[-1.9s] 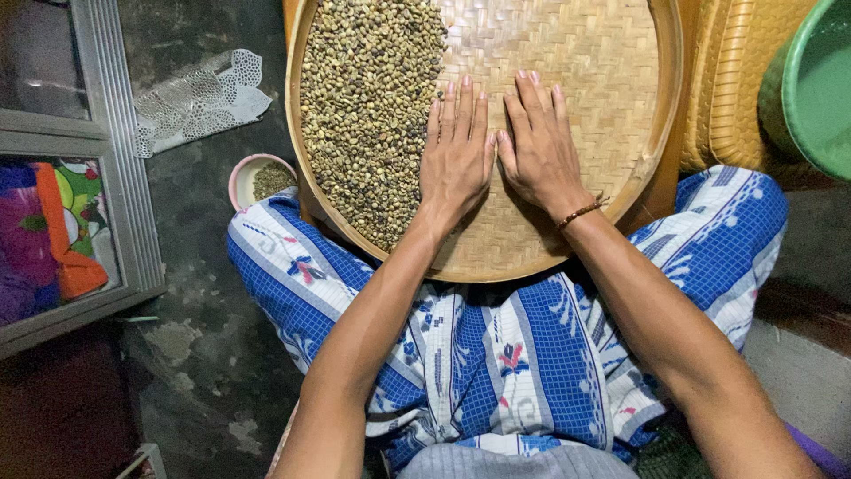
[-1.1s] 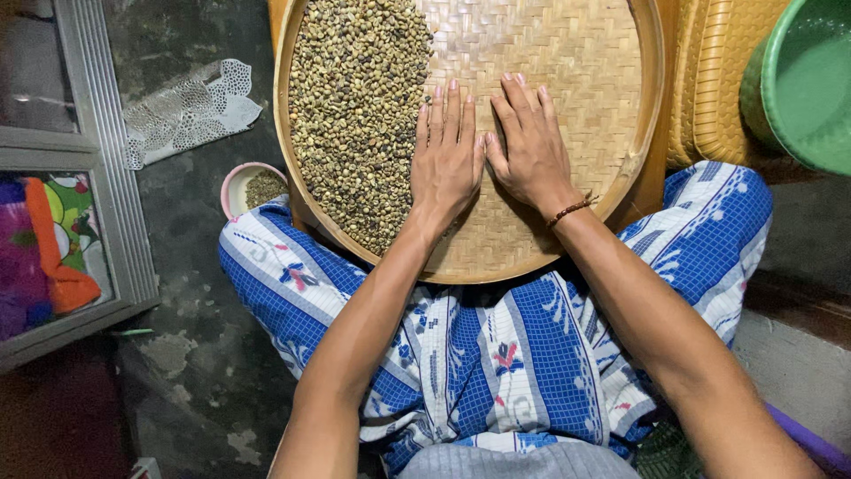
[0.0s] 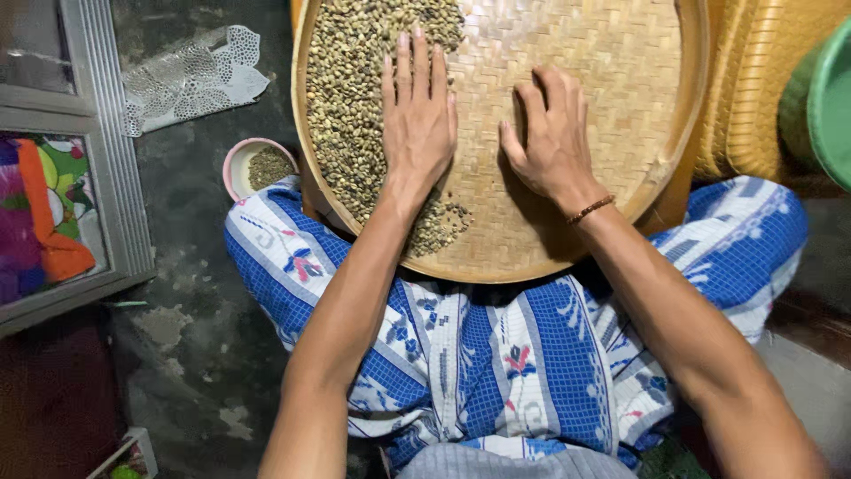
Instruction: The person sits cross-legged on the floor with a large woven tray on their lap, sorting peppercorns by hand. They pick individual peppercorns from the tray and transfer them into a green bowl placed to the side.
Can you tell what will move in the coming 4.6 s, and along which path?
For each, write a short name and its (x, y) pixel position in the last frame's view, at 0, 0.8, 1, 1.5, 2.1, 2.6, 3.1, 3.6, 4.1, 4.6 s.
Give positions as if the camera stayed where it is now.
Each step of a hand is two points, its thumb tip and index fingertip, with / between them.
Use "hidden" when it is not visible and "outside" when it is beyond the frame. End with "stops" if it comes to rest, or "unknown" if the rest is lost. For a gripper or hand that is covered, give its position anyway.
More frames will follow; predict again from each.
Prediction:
small batch of peppercorns: hidden (477, 87) (496, 113) (521, 124) (512, 119) stops
left hand: (452, 94)/(434, 45) (475, 103)/(474, 71) (506, 151)/(484, 105) (518, 135)/(500, 88) (540, 181)/(540, 164) (530, 174)/(524, 172) (511, 143)/(512, 150) (514, 160)/(509, 162) (502, 143)/(501, 137) (516, 148)/(509, 145)
right hand: (506, 124)/(522, 85) (486, 118)/(484, 97) (509, 121)/(511, 91) (574, 99)/(567, 77) (562, 191)/(560, 188) (557, 205)/(561, 184) (567, 136)/(572, 130) (571, 131)/(578, 118) (547, 150)/(549, 151) (555, 134)/(557, 130)

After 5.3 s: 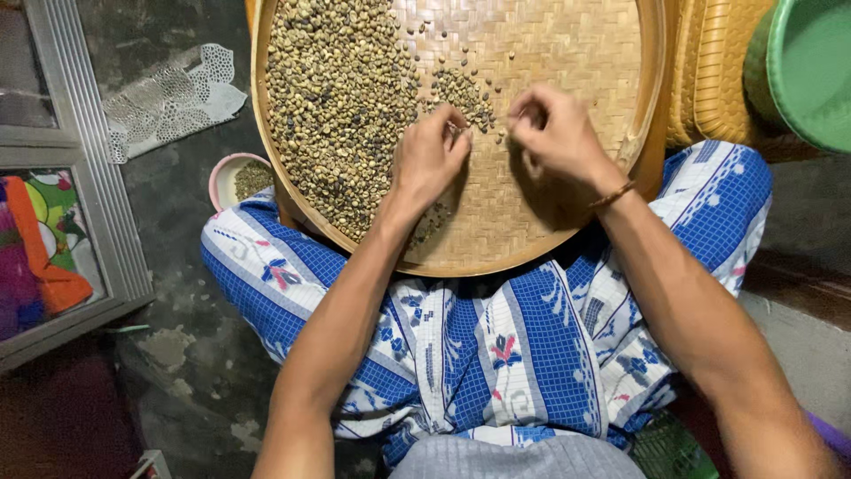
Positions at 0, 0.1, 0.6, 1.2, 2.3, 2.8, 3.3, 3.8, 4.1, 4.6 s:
left hand: (462, 132)/(461, 130) (466, 136)/(464, 134) (450, 102)/(452, 110) (463, 137)/(460, 135) (443, 110)/(445, 114) (461, 127)/(457, 125) (460, 128)/(454, 125) (467, 120)/(462, 123) (448, 103)/(446, 112) (466, 118)/(461, 115)
right hand: (518, 123)/(517, 118) (508, 138)/(507, 132) (502, 149)/(505, 141) (514, 129)/(523, 126) (482, 131)/(488, 124) (510, 120)/(508, 120) (491, 130)/(495, 127) (495, 126)/(491, 116) (511, 117)/(507, 113) (495, 116)/(494, 109)

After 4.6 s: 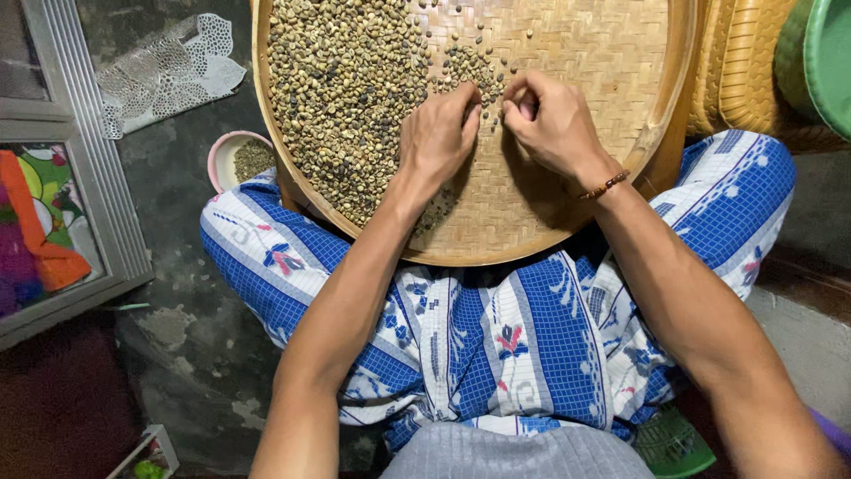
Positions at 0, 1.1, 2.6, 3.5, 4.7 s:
left hand: (476, 104)/(471, 101) (472, 120)/(466, 119) (469, 119)/(463, 117) (447, 97)/(446, 90) (443, 100)/(443, 97)
right hand: (507, 103)/(507, 95) (491, 120)/(491, 107) (523, 100)/(526, 90) (492, 105)/(498, 101) (494, 98)/(494, 96)

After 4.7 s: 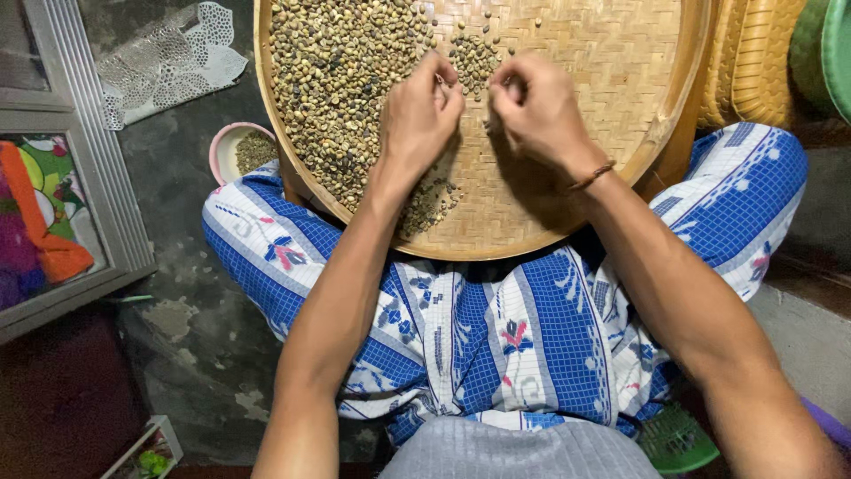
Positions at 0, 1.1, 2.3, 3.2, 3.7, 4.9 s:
left hand: (447, 91)/(447, 88) (423, 101)/(429, 108) (440, 85)/(437, 71) (445, 74)/(446, 72) (462, 75)/(460, 74) (481, 119)/(482, 118)
right hand: (499, 89)/(500, 87) (511, 76)/(508, 71) (492, 99)/(488, 74) (530, 61)/(532, 63) (490, 99)/(494, 96) (561, 64)/(569, 62)

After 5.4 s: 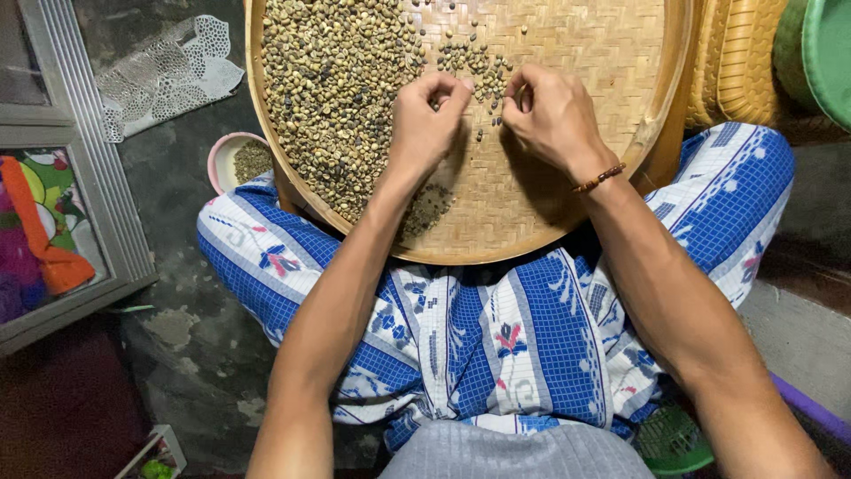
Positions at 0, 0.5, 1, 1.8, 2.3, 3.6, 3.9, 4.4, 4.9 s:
left hand: (467, 84)/(465, 102) (474, 106)/(470, 105) (455, 76)/(456, 79) outside outside (436, 101)/(434, 79) (439, 92)/(434, 82) (454, 96)/(446, 87) (457, 72)/(452, 66)
right hand: (512, 101)/(516, 98) (547, 55)/(553, 52) (508, 93)/(510, 93) outside outside (472, 140)/(481, 71) (492, 76)/(501, 56) (488, 63)/(500, 57) (497, 64)/(511, 61)

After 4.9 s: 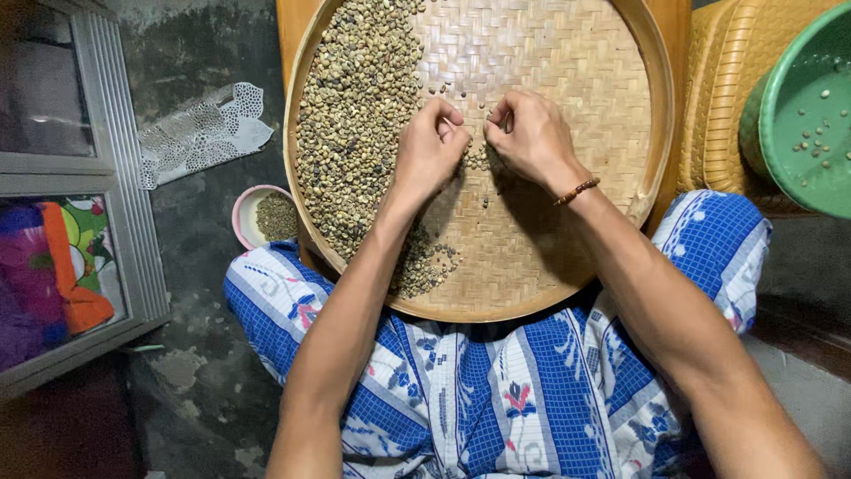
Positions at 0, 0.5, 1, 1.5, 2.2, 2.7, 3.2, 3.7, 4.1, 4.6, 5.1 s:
left hand: (458, 132)/(454, 127) (460, 135)/(453, 133) (474, 109)/(473, 105) (477, 113)/(475, 115) (481, 123)/(489, 114) (475, 127)/(479, 123) (484, 124)/(488, 120) (460, 141)/(459, 137) (447, 158)/(444, 150) (454, 154)/(454, 147) (460, 142)/(460, 139)
right hand: (492, 127)/(504, 125) (509, 105)/(506, 101) (501, 117)/(503, 113) (527, 113)/(527, 109) (536, 118)/(536, 108) (523, 139)/(523, 135) (533, 126)/(532, 124) (522, 128)/(523, 117) (492, 158)/(497, 153) (487, 154)/(491, 147) (491, 142)/(494, 141)

